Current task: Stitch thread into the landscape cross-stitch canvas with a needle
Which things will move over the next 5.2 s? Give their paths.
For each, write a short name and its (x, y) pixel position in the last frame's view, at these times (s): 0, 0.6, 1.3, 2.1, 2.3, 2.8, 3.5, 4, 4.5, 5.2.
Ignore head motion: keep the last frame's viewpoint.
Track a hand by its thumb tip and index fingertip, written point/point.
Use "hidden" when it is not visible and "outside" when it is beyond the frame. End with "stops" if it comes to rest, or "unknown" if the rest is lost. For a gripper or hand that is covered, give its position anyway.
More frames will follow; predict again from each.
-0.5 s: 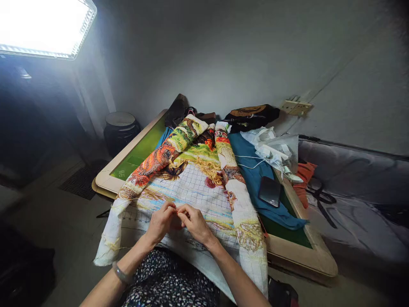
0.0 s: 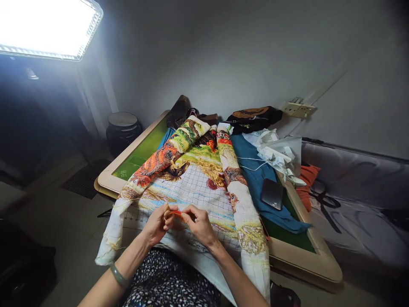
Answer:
left hand: (169, 203)/(172, 214) (172, 211)/(175, 213) (175, 211)/(177, 218) (176, 212)/(177, 219) (176, 213)/(177, 219) (176, 213)/(176, 220) (179, 214)/(177, 222) (178, 214)/(177, 222) (173, 212)/(172, 210) (179, 213)/(178, 217)

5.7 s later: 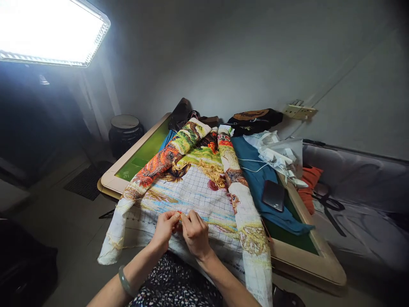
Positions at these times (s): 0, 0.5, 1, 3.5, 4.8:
needle with yellow thread: (181, 214) (187, 218) (255, 242) (306, 243) (197, 230)
left hand: (182, 212)/(178, 223) (170, 210)/(168, 215) (183, 252)/(182, 264) (178, 260)/(176, 261) (190, 230)/(189, 224)
right hand: (185, 215)/(182, 221) (195, 216)/(190, 219) (262, 239)/(263, 236) (325, 222)/(318, 219) (202, 229)/(198, 234)

